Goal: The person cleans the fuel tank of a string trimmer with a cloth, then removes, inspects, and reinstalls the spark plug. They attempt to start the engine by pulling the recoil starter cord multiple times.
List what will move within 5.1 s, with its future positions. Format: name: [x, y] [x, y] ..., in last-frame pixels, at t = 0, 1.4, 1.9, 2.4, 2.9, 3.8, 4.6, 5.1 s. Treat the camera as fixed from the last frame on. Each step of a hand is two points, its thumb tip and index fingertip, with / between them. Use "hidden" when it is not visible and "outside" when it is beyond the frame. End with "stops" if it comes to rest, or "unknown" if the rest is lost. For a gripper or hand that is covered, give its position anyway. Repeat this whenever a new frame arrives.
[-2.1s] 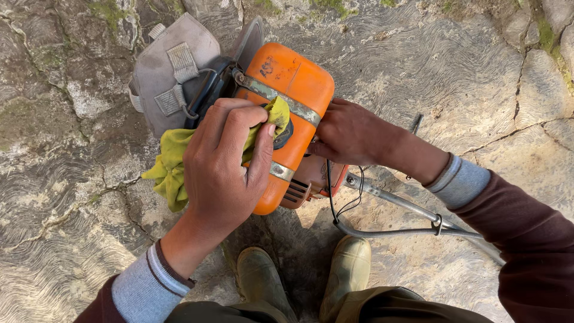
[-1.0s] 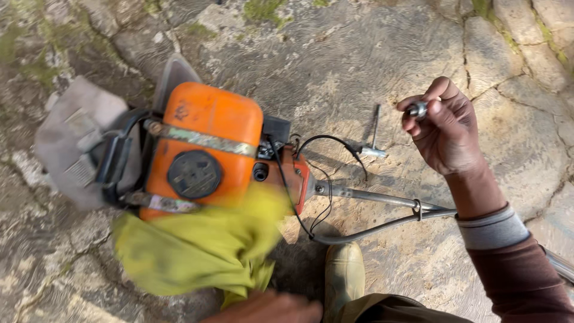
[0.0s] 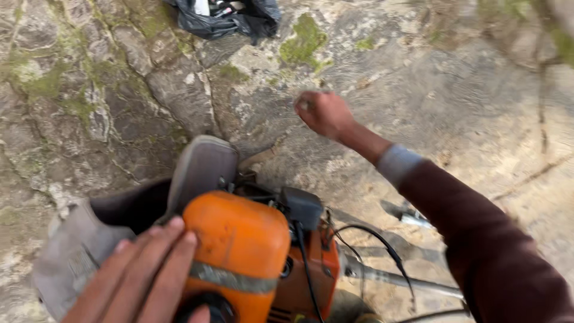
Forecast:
white ceramic and metal spark plug: [304, 106] hidden outside [429, 299] [427, 291] [423, 294] outside [433, 295]
left hand: [201, 297]/[185, 241] outside outside [420, 317]/[429, 296] [429, 309]/[430, 291] [423, 307]/[424, 298] outside [398, 308]/[415, 290]
right hand: [298, 109]/[299, 105] outside outside/[471, 318] [425, 305]/[417, 284] [422, 296]/[415, 274] [428, 295]/[415, 279] [436, 317]/[419, 307] [431, 307]/[428, 288]

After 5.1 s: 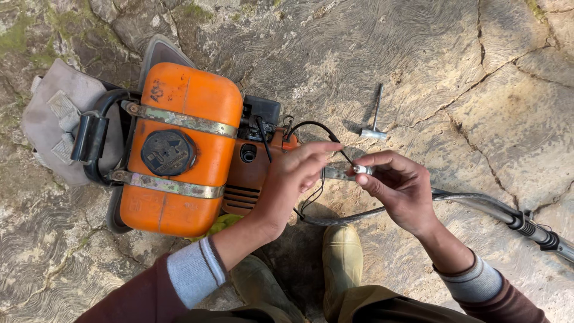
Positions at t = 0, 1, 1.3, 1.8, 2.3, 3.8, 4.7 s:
white ceramic and metal spark plug: [362, 170] [337, 175] [335, 172] [332, 163] [326, 162] [312, 176] [308, 171]
black ignition wire: [323, 127] [323, 127] [323, 127] [323, 127] [323, 127] [312, 124] [317, 126]
left hand: [323, 162]/[340, 153] [343, 185]/[346, 152] [333, 173]/[344, 161] [322, 166]/[336, 158] [314, 163]/[329, 157] [329, 182]/[318, 173] [322, 179]/[331, 156]
right hand: [362, 180]/[358, 164] [339, 190]/[346, 171] [342, 191]/[346, 183] [329, 203]/[320, 196] [326, 203]/[309, 186] [317, 151]/[316, 141] [342, 157]/[337, 148]

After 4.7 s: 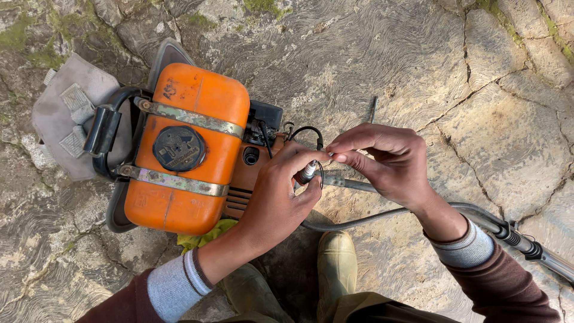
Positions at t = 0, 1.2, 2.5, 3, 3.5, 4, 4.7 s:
white ceramic and metal spark plug: [307, 172] [298, 169] [297, 160] [308, 159] [304, 159] [302, 163] [303, 165]
left hand: [321, 180]/[329, 158] [309, 178]/[305, 141] [311, 171]/[306, 138] [304, 170]/[313, 133] [301, 170]/[311, 130] [310, 174]/[310, 135] [315, 177]/[310, 160]
right hand: [339, 159]/[336, 150] [319, 162]/[316, 151] [317, 152]/[315, 144] [312, 152]/[326, 154] [323, 154]/[335, 169] [317, 153]/[323, 158] [316, 150]/[325, 160]

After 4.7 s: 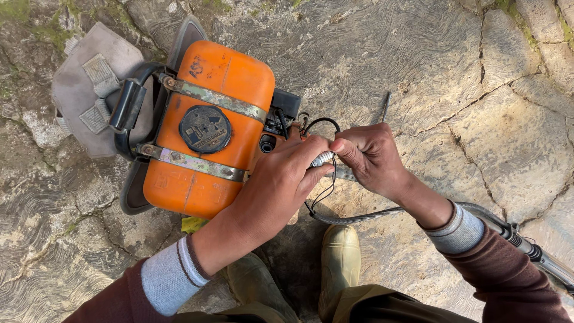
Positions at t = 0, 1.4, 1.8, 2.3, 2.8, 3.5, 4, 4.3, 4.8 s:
white ceramic and metal spark plug: [321, 159] [321, 158] [330, 162] [332, 165] [333, 163] [330, 168] [335, 169] [333, 167] [329, 165]
left hand: [332, 172]/[329, 154] [326, 166]/[329, 142] [322, 168]/[334, 144] [316, 169]/[333, 142] [319, 170]/[333, 142] [328, 176]/[333, 147] [319, 175]/[330, 154] [319, 174]/[330, 160] [323, 175]/[315, 159]
right hand: [332, 144]/[337, 155] [336, 148]/[338, 154] [331, 158]/[334, 159] [334, 161]/[333, 160] [332, 157]/[335, 162] [335, 160]/[341, 159] [338, 163]/[348, 165] [337, 165]/[347, 171] [336, 162]/[343, 163]

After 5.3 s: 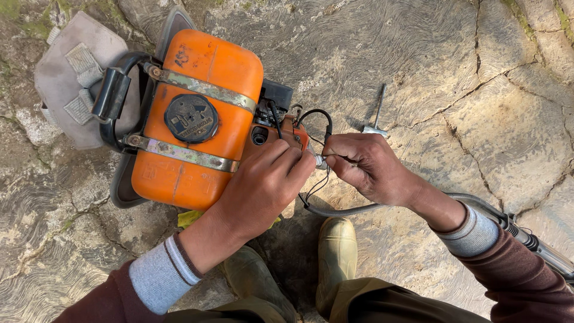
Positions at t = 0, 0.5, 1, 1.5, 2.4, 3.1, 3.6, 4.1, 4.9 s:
left hand: [304, 171]/[305, 163] [300, 168]/[303, 154] [279, 156]/[276, 137] stops
right hand: [327, 160]/[340, 165] [329, 161]/[339, 166] [320, 164]/[335, 165] [313, 152]/[317, 151] [331, 140]/[331, 131] [331, 143]/[330, 137] [333, 138]/[332, 131] [336, 131]/[330, 127] [329, 134]/[329, 131]

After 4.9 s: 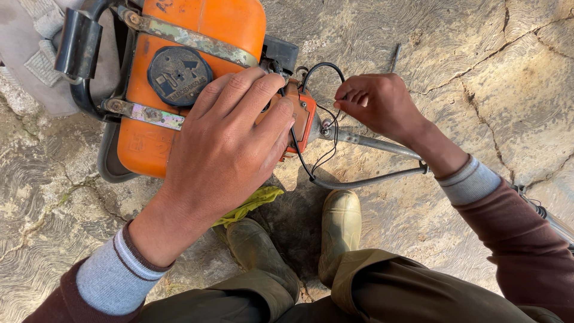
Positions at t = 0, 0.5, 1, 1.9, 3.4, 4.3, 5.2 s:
white ceramic and metal spark plug: [326, 128] [319, 127] [316, 131] [305, 131] [322, 129] [320, 126] [313, 131]
right hand: [339, 102]/[338, 99] [333, 103]/[333, 100] [338, 106]/[338, 101] [335, 90]/[326, 86] [348, 85]/[345, 81] [324, 118]/[324, 108] [334, 92]/[333, 85]

